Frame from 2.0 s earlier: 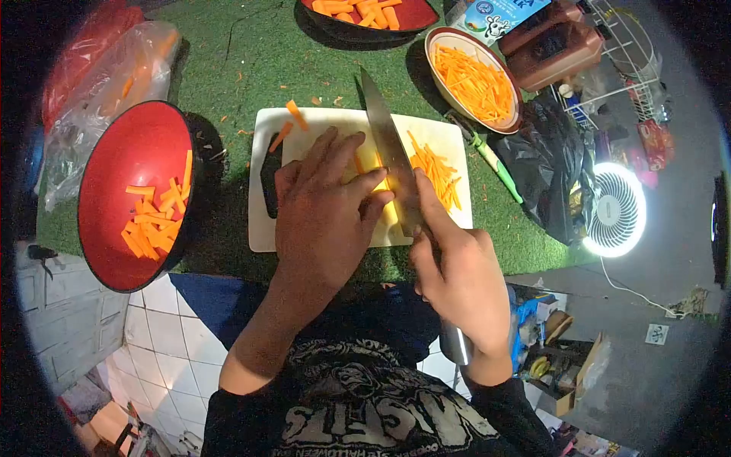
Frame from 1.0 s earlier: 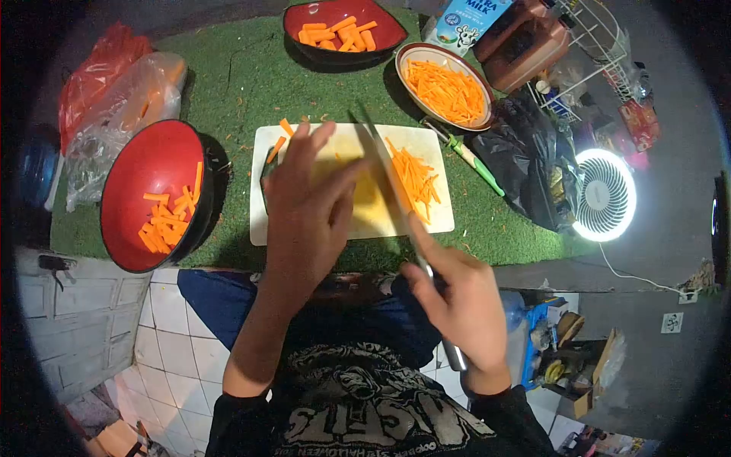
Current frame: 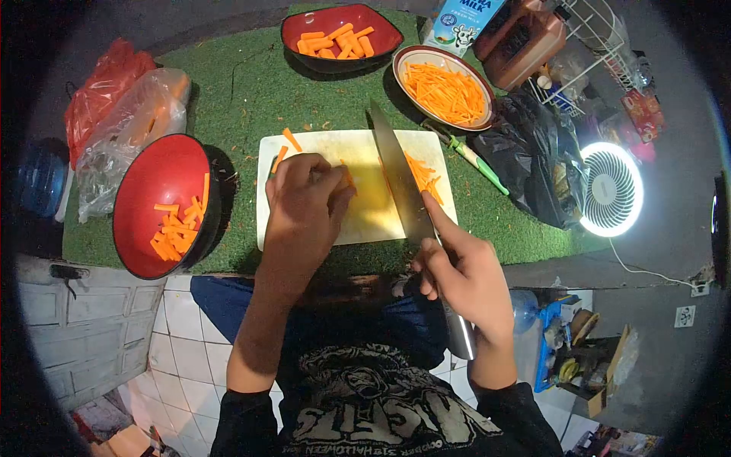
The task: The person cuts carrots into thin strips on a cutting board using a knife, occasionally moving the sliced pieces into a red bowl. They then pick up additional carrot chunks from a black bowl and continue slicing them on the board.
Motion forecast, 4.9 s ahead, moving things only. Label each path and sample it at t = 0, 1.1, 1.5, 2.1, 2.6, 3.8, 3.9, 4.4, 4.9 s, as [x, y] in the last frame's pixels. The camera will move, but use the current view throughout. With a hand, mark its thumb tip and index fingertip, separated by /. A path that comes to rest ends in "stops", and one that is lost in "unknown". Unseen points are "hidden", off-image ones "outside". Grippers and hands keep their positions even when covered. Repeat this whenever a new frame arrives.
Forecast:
large steel chef's knife: [412, 208] [385, 200] [382, 200] [376, 189] [417, 261] [410, 224] [413, 225] [397, 219] [425, 213]
flat carrot slice: [347, 179] [366, 181] [366, 182] [363, 183] [364, 184] hidden hidden hidden hidden
left hand: [346, 193]/[340, 171] [363, 195]/[359, 182] [361, 196]/[358, 184] [360, 196]/[359, 184] [362, 197]/[358, 184] [391, 212]/[408, 191] [400, 222]/[420, 198] [291, 158]/[282, 119] [285, 160]/[273, 122]
right hand: [425, 249]/[423, 203] [402, 248]/[401, 194] [400, 248]/[400, 190] [389, 222]/[382, 163] [451, 324]/[439, 256] [411, 293]/[409, 239] [410, 290]/[407, 235] [425, 265]/[416, 212] [447, 258]/[440, 209]

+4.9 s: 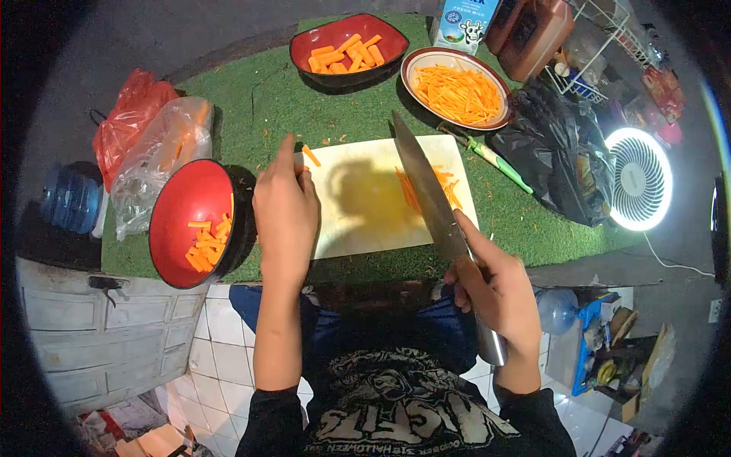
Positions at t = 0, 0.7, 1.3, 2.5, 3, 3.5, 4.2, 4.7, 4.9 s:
large steel chef's knife: [440, 219] [436, 226] [405, 203] [400, 217] [390, 201] [390, 207] [393, 189] [382, 177] [392, 187]
flat carrot slice: [300, 170] [376, 194] [376, 194] [377, 197] [382, 195] stops
left hand: [304, 176]/[289, 142] [365, 189]/[363, 169] [378, 209]/[369, 182] [361, 210]/[357, 202] [374, 211]/[368, 193] stops
right hand: [464, 263]/[455, 214] [458, 269]/[449, 217] [424, 240]/[416, 183] [415, 246]/[411, 186] [406, 240]/[407, 174] [405, 259]/[402, 191] [406, 236]/[406, 167] [388, 208]/[389, 155] [404, 225]/[401, 165]

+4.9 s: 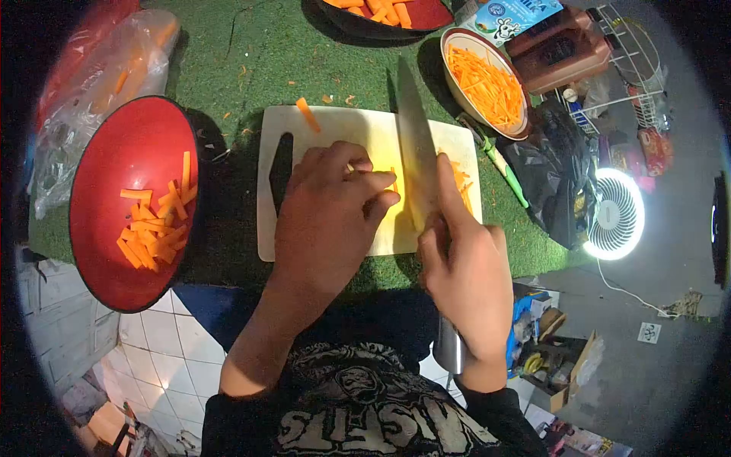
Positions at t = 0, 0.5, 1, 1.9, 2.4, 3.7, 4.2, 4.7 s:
large steel chef's knife: [423, 183] [404, 180] [428, 259] [444, 221] [454, 199] [493, 211] [479, 213] [429, 208]
flat carrot slice: [308, 114] [308, 114] [308, 114] [308, 114] hidden hidden [372, 191] [373, 182]
left hand: [388, 201]/[384, 182] [381, 199]/[382, 182] [387, 199]/[384, 182] [414, 219]/[447, 192] [371, 169]/[385, 141] [327, 130]/[325, 106] [368, 176]/[368, 166] [370, 207]/[369, 180]
right hand: [429, 233]/[440, 160] [407, 230]/[419, 163] [444, 322]/[450, 244] [430, 284]/[432, 237] [461, 248]/[470, 192] [505, 253]/[505, 197] [491, 257]/[494, 199] [435, 254]/[450, 182]

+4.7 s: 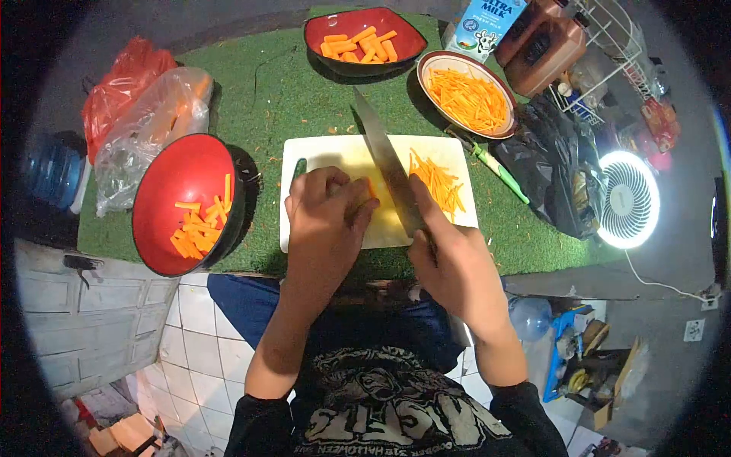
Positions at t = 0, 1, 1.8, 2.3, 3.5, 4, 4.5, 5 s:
large steel chef's knife: [404, 200] [383, 193] [383, 185] [380, 187] [413, 208] [415, 198] [481, 211] [469, 203]
left hand: [367, 209]/[363, 187] [371, 211]/[366, 185] [369, 211]/[364, 189] [368, 210]/[364, 189] [375, 227]/[402, 195] [350, 202]/[376, 158] [431, 188]/[416, 151] [195, 218]/[189, 180]
right hand: [419, 241]/[416, 176] [400, 254]/[395, 175] [399, 231]/[393, 162] [395, 235]/[388, 164] [411, 273]/[407, 221] [419, 264]/[419, 208] [489, 261]/[496, 211] [482, 247]/[485, 201]

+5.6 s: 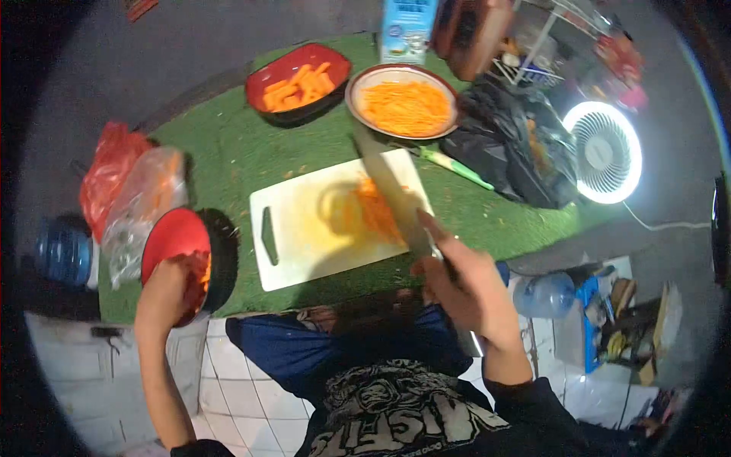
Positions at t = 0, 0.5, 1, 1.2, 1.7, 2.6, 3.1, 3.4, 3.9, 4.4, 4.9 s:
large steel chef's knife: [413, 223] [408, 231] [405, 225] [399, 227] [407, 229] [442, 235] [400, 259] [385, 274] [413, 264] [413, 252] [384, 248]
handful of carrot slices: [202, 274] [202, 272] [207, 279] [211, 274] [189, 259] [285, 187] [281, 193] stops
flat carrot slice: hidden hidden hidden hidden hidden hidden [284, 186] [275, 185] [276, 177] [324, 236] [324, 225]
left hand: [197, 290]/[202, 265] [200, 286]/[209, 269] [199, 301]/[208, 270] [203, 291]/[211, 269] [192, 272]/[189, 263] [284, 199]/[286, 186] [270, 193]/[279, 181] [263, 192]/[278, 177] [272, 186]/[281, 173] [311, 239]/[324, 236] [319, 249]/[320, 228]
right hand: [434, 263]/[423, 212] [428, 268]/[416, 218] [425, 265]/[418, 218] [422, 266]/[413, 220] [429, 269]/[420, 220] [459, 275]/[454, 227] [426, 310]/[414, 250] [406, 318]/[396, 258] [436, 305]/[426, 249] [440, 291]/[422, 240] [405, 290]/[396, 231]

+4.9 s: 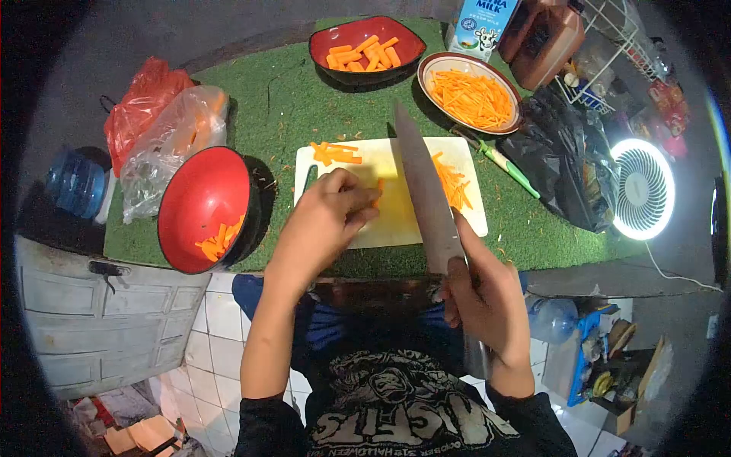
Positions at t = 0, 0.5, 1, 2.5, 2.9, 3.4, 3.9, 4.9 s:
large steel chef's knife: [439, 228] [422, 203] [411, 200] [400, 195] [394, 186] [396, 190] [400, 181] [399, 182]
left hand: [368, 216]/[372, 196] [380, 202]/[372, 185] [379, 203]/[384, 183] [389, 206]/[379, 181] stops
right hand: [451, 275]/[453, 214] [435, 234]/[434, 176] [424, 232]/[422, 174] [416, 242]/[412, 173] [407, 221]/[398, 163] [412, 226]/[401, 167] [412, 209]/[401, 152] [412, 206]/[402, 156]

